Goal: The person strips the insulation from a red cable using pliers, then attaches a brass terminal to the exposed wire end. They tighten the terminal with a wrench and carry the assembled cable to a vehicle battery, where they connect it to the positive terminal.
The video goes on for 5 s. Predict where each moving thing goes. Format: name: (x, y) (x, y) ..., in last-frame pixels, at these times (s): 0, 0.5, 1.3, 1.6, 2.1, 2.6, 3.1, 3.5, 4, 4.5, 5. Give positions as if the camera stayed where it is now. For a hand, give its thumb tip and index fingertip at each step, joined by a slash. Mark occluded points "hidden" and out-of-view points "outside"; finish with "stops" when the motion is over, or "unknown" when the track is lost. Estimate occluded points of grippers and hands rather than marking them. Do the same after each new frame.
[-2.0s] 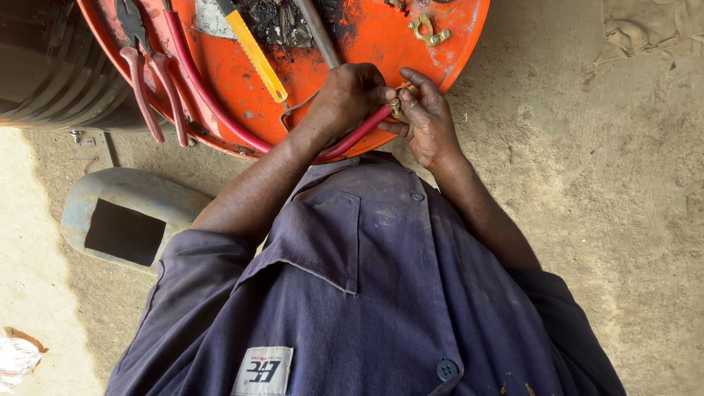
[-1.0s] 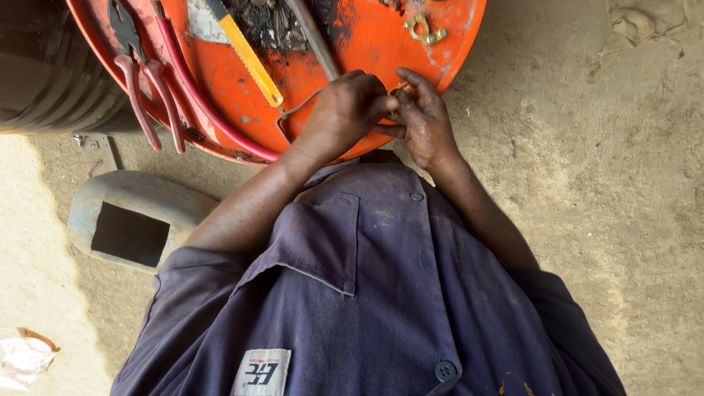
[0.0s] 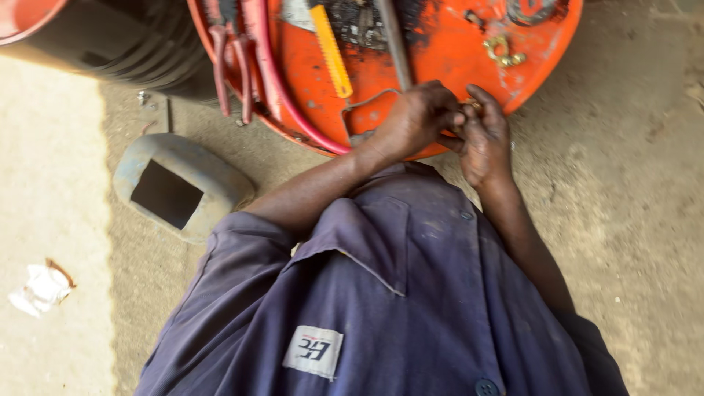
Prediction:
brass battery terminal: (503, 53) (503, 53) (503, 53) (503, 53) (503, 53) (503, 53) (502, 47) (488, 70) (490, 103) (450, 93) (456, 94)
left hand: (457, 118)/(454, 109) (455, 118)/(457, 109) (461, 118)/(461, 110) (462, 122)/(459, 115) (459, 121)/(463, 99) (263, 20)/outside (266, 25)/(251, 2) (441, 84)/(465, 36) (482, 110)/(500, 67) (462, 95)/(485, 62) (469, 100)/(488, 69)
right hand: (466, 104)/(468, 82) (471, 101)/(468, 85) (475, 100)/(472, 83) (473, 101)/(470, 85) (473, 99)/(471, 82) (462, 94)/(467, 73) (501, 62)/(518, 34) (502, 83)/(495, 79) (522, 97)/(507, 104) (493, 97)/(483, 94) (503, 96)/(498, 85)

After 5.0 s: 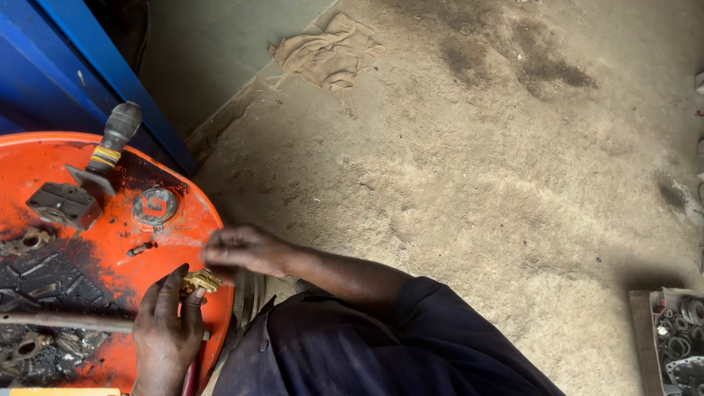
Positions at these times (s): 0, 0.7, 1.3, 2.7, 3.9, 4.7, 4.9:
brass battery terminal: (201, 282) (194, 281) (188, 276) (190, 270) (173, 286) (159, 309) (148, 313)
left hand: (198, 287)/(181, 268) (197, 287)/(177, 267) (190, 283)/(167, 267) (193, 278)/(164, 266) (176, 294)/(144, 287) (159, 320)/(134, 310) (149, 322)/(127, 314)
right hand: (214, 259)/(204, 258) (207, 264)/(200, 263) (213, 269)/(209, 266) (207, 248)/(204, 261) (194, 269)/(184, 271) (173, 291)/(178, 310) (165, 298)/(158, 309)

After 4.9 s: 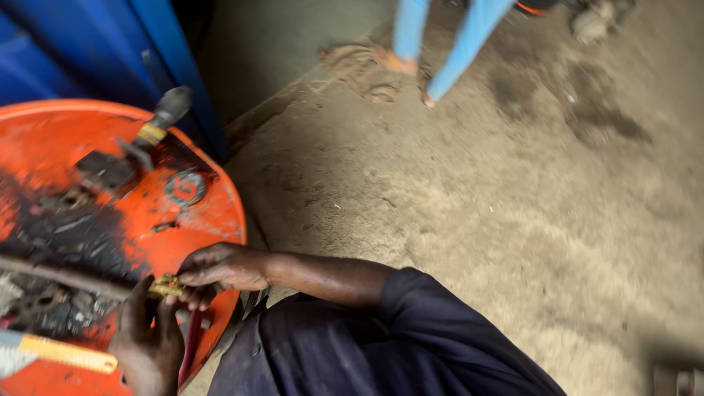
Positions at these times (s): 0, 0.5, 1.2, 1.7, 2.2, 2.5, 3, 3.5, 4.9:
red cable: (185, 369) (185, 369) (185, 369) (185, 369) (185, 369) (157, 390) outside outside outside
brass battery terminal: hidden hidden hidden hidden hidden (211, 274) (219, 280) (13, 316) hidden
brass battery terminal: (167, 287) (176, 279) (168, 279) (168, 295) (158, 301) (193, 256) (240, 229) (250, 226) (239, 272)
left hand: (167, 296)/(147, 284) (179, 303)/(164, 278) (171, 296)/(173, 281) (169, 300)/(145, 282) (109, 333)/(69, 317) (21, 380)/outside outside outside (239, 318)/(226, 301)
right hand: (186, 275)/(177, 285) (201, 273)/(177, 275) (177, 280)/(166, 269) (177, 283)/(169, 287) (173, 302)/(165, 291) (211, 257)/(200, 247) (254, 228)/(244, 222) (265, 224)/(254, 219) (245, 276)/(228, 270)

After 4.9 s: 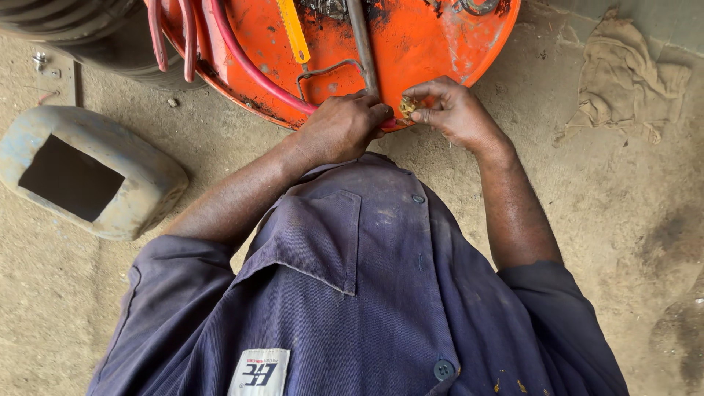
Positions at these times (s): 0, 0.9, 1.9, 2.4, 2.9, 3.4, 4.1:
red cable: (255, 74) (231, 54) (239, 49) (258, 36) (254, 34) (252, 47) (237, 54)
brass battery terminal: (409, 107) (402, 115) (392, 105) (407, 95) (416, 80) (429, 70) (434, 68)
left hand: (382, 138)/(388, 116) (381, 107)/(385, 102) (383, 92)/(383, 70) (404, 90)/(399, 58) (403, 87)/(402, 66) (418, 74)/(414, 52) (423, 72)/(418, 59)
right hand: (410, 115)/(405, 95) (391, 125)/(397, 103) (386, 122)/(385, 108) (399, 109)/(397, 99) (404, 98)/(419, 72) (428, 84)/(446, 65) (442, 82)/(445, 64)

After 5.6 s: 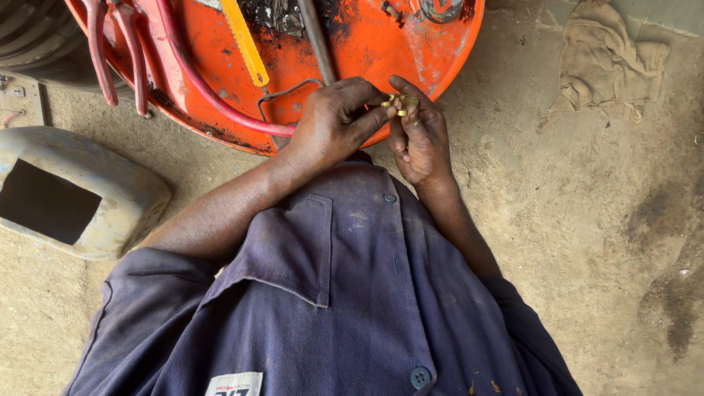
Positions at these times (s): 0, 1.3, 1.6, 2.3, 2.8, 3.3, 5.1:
red cable: (209, 96) (211, 104) (213, 100) (250, 143) (242, 131) (193, 83) hidden
brass battery terminal: (400, 105) (397, 122) (400, 122) (373, 115) (369, 106) (393, 105) hidden
left hand: (392, 112)/(380, 104) (383, 135)/(382, 125) (386, 138)/(395, 123) (360, 128)/(359, 113) (360, 118)/(357, 107) (386, 118)/(378, 105) (316, 241)/(312, 239)
right hand: (411, 108)/(394, 80) (394, 126)/(394, 100) (396, 129)/(397, 98) (372, 117)/(372, 91) (360, 97)/(361, 82) (392, 97)/(386, 94) unknown

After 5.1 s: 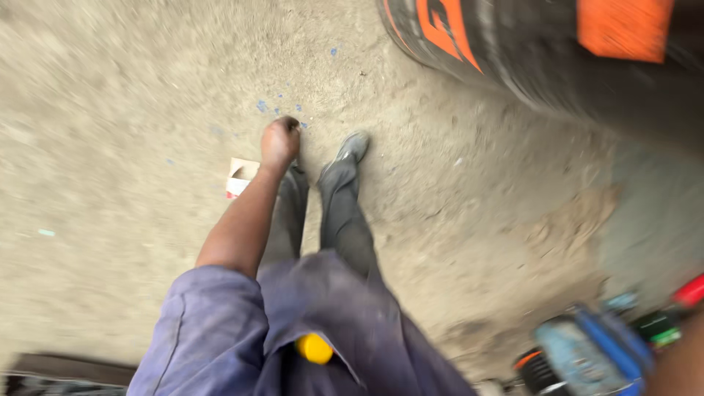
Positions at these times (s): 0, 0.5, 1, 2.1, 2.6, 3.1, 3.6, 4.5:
brass battery terminal: hidden hidden hidden (664, 130) (657, 134) (693, 134) outside (695, 144)
left hand: (304, 119)/(302, 112) (370, 69)/(371, 60) (367, 114)/(366, 107) (690, 102)/outside (680, 116)/(679, 112) outside outside (703, 124)/(667, 106)

